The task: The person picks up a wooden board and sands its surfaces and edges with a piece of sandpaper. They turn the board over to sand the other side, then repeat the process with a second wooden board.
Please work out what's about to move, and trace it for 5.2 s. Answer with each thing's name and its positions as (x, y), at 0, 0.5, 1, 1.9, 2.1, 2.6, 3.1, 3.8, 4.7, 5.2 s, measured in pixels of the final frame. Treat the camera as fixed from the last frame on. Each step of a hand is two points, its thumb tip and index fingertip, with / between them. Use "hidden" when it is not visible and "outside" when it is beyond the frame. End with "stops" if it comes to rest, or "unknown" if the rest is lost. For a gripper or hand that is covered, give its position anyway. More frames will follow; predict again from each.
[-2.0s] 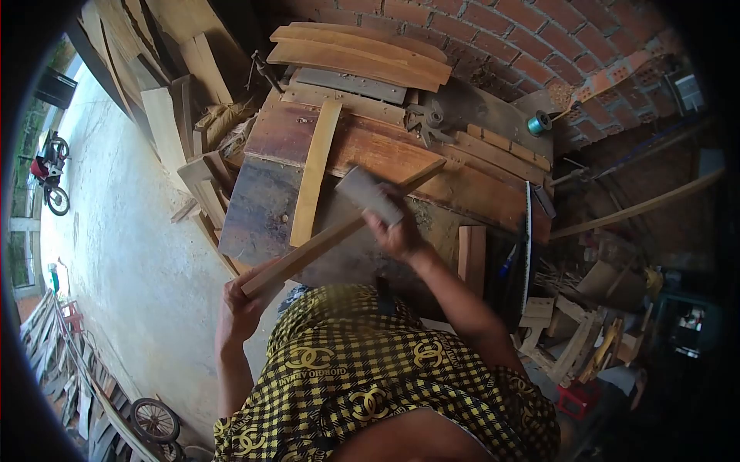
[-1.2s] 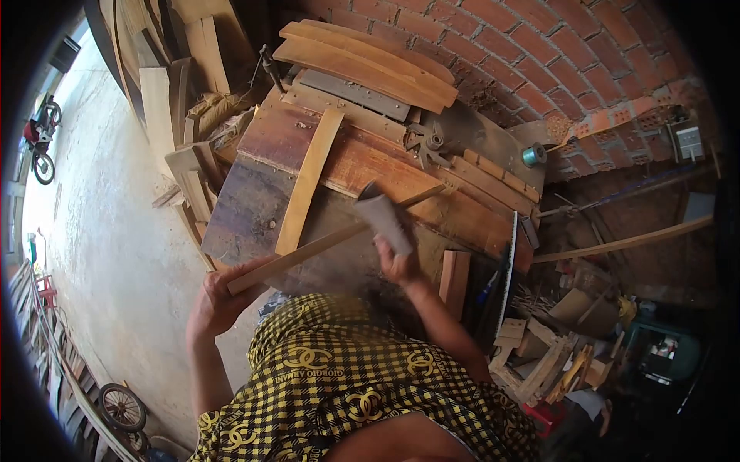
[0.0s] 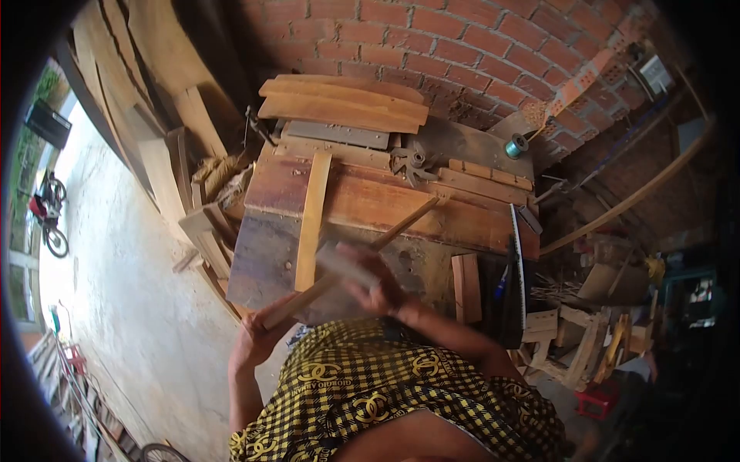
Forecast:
long yellowish wooden board: (358, 256) (367, 258) (359, 266) (390, 262) (387, 266) (382, 275) (381, 279) (374, 291) (338, 284) (327, 293)
folded gray sandpaper: (348, 264) (358, 261) (443, 194) (425, 243) (462, 229) (465, 227) (462, 229) (451, 232) (313, 319) (326, 311)
left hand: (295, 322)/(294, 295) (297, 324)/(296, 297) (296, 318)/(293, 297) (303, 279)/(318, 286) (300, 289)/(318, 297) (303, 301)/(316, 300) (310, 307)/(316, 296) (328, 345)/(315, 317) (319, 348)/(293, 323) (312, 346)/(268, 314)
right hand: (351, 276)/(346, 258) (353, 274)/(355, 251) (431, 203)/(439, 191) (417, 256)/(421, 238) (453, 239)/(460, 228) (446, 235)/(451, 226) (450, 239)/(454, 232) (442, 240)/(446, 226) (320, 335)/(311, 315) (332, 323)/(322, 310)

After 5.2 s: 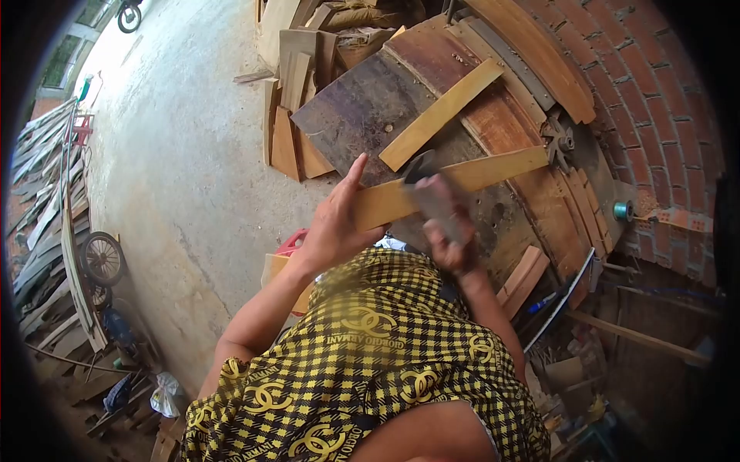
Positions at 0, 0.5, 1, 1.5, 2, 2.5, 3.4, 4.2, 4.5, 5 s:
long yellowish wooden board: (456, 181) (442, 186) (455, 181) (471, 170) (454, 168) (454, 169) (465, 177) (470, 181) (451, 175) (454, 167)
folded gray sandpaper: (435, 199) (518, 171) (490, 180) (435, 203) (453, 195) (491, 177) (536, 153) (551, 153) (583, 167) (488, 154)
left hand: (381, 227)/(364, 152) (393, 220)/(369, 139) (392, 215)/(380, 141) (386, 212)/(379, 142) (383, 214)/(383, 166) (385, 216)/(381, 168) (383, 220)/(377, 182) (370, 236)/(370, 197) (346, 198)/(349, 207) (336, 172)/(346, 198)
right hand: (430, 216)/(430, 195) (506, 180)/(503, 168) (476, 203)/(479, 183) (435, 226)/(429, 207) (454, 209)/(454, 184) (485, 197)/(485, 187) (520, 159)/(518, 159) (544, 159)/(544, 159) (581, 170)/(571, 168) (472, 170)/(485, 150)

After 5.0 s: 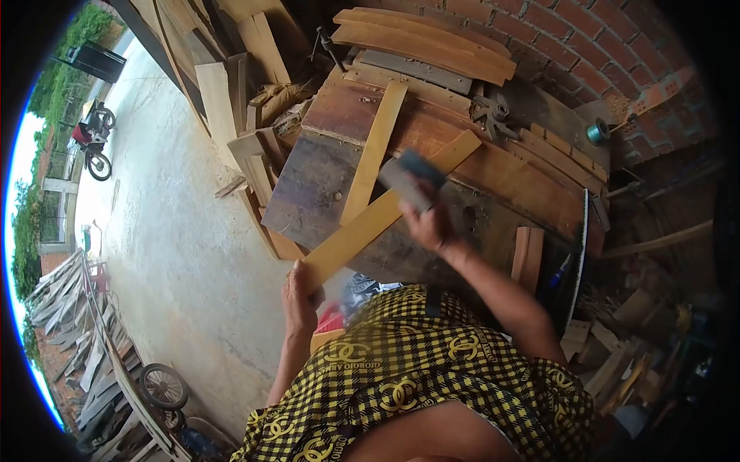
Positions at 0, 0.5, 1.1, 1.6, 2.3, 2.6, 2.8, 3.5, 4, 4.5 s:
long yellowish wooden board: (390, 208) (404, 192) (398, 209) (404, 202) (397, 206) (403, 193) (395, 200) (396, 196) (400, 204) (402, 217)
folded gray sandpaper: (412, 180) (358, 245) (452, 161) (438, 164) (463, 144) (389, 215) (461, 133) (529, 140) (510, 152) (447, 174)
left hand: (295, 262)/(314, 277) (299, 257)/(318, 266) (293, 261)/(340, 265) (321, 264)/(336, 280) (312, 273)/(321, 288) (307, 267)/(315, 276) (313, 270)/(320, 282) (315, 272)/(319, 283) (316, 280)/(327, 294) (327, 298)/(331, 283)
right hand: (406, 202)/(407, 178) (375, 243)/(365, 220) (435, 183)/(436, 172) (426, 186)/(428, 171) (449, 168)/(455, 162) (397, 232)/(393, 207) (446, 156)/(455, 137) (531, 144)/(525, 143) (512, 153)/(509, 144) (438, 197)/(438, 182)

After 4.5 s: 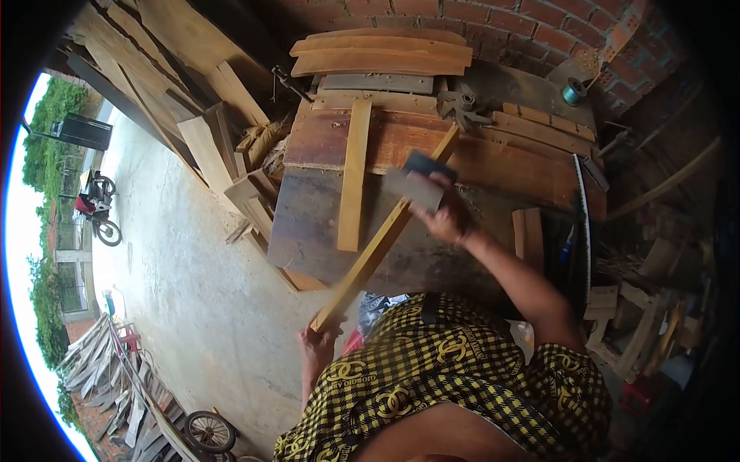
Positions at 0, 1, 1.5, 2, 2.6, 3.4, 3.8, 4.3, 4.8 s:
long yellowish wooden board: (388, 231) (385, 222) (388, 223) (390, 222) (387, 221) (387, 211) (434, 238) (475, 186) (478, 180)
folded gray sandpaper: (420, 180) (435, 143) (394, 186) (391, 198) (403, 190) (479, 133) (567, 211) (552, 202) (562, 202)
left hand: (333, 321)/(335, 307) (325, 311)/(330, 304) (334, 309)/(333, 300) (335, 313)/(339, 305) (339, 309)/(348, 312) (337, 303)/(337, 295) (345, 292)/(355, 290) (423, 249)/(433, 248) (379, 270)/(385, 264)
right hand: (416, 205)/(413, 190) (420, 167)/(421, 155) (391, 217)/(385, 199) (391, 232)/(387, 210) (402, 219)/(397, 198) (473, 144)/(476, 155) (577, 213)/(573, 214) (559, 204)/(556, 198) (558, 205)/(558, 202)

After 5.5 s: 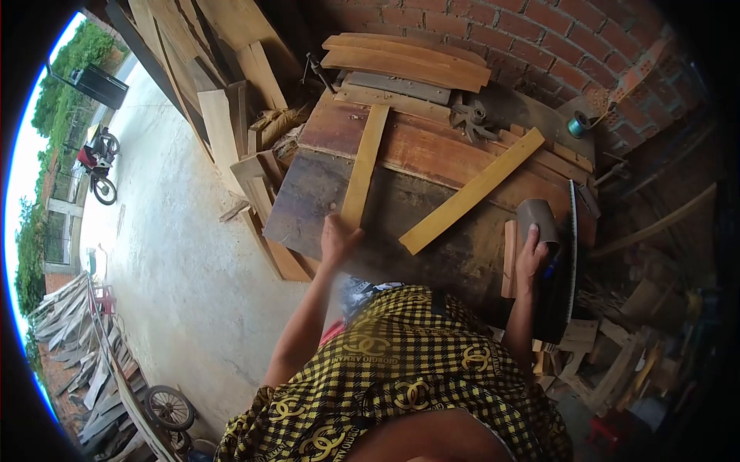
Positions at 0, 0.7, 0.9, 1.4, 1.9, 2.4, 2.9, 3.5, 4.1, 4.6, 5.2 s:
shorter tan wooden board: (363, 170) (406, 208) (394, 206) (403, 204) (409, 193) (400, 201) (404, 198) (411, 193) (405, 206) (395, 198) (400, 197)
folded gray sandpaper: (538, 225) (501, 201) (455, 180) (421, 175) (387, 223) (434, 163) (443, 164) (405, 200) (413, 191) (450, 164) (413, 166)
left hand: (357, 230)/(337, 215) (364, 250)/(370, 253) (356, 238)/(362, 238) (348, 233)/(363, 231) (336, 225)/(360, 219) (339, 229)/(364, 229) (362, 236)/(369, 232) (359, 238)/(371, 238) (342, 235)/(363, 234) (368, 246)/(369, 241) (375, 239)/(373, 236)
right hand: (535, 226)/(534, 224) (496, 212)/(495, 211) (448, 197)/(446, 194) (413, 200)/(414, 188) (396, 229)/(392, 207) (421, 186)/(425, 178) (424, 184)/(431, 185) (414, 209)/(417, 187) (404, 218)/(407, 203) (440, 183)/(443, 174) (406, 192)/(410, 177)

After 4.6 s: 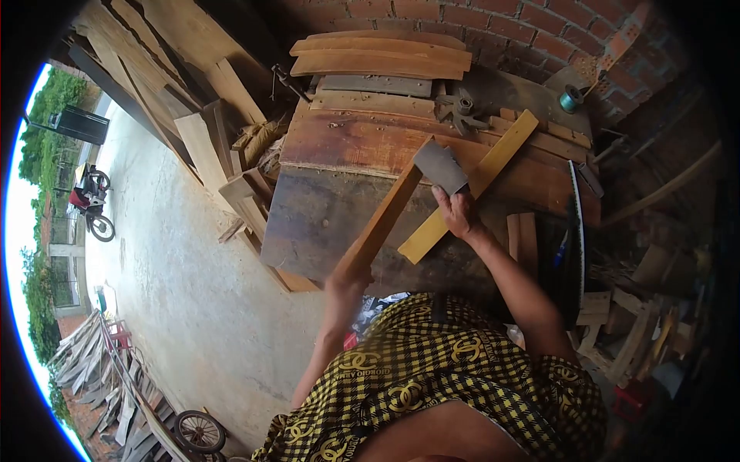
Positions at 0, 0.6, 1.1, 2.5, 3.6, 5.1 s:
shorter tan wooden board: (387, 213) (393, 211) (401, 201) (403, 208) (381, 210) (378, 203)
folded gray sandpaper: (441, 167) (400, 179) (357, 243) (460, 143) (438, 141) (364, 223)
left hand: (365, 269)/(365, 262) (371, 263)/(368, 258) (363, 269)/(364, 246) (368, 276)/(371, 255) (336, 261)/(332, 246) (365, 270)/(357, 247)
right hand: (432, 190)/(435, 179) (397, 210)/(399, 192) (378, 259)/(369, 237) (450, 158)/(448, 152) (430, 158)/(434, 152) (374, 247)/(356, 235)

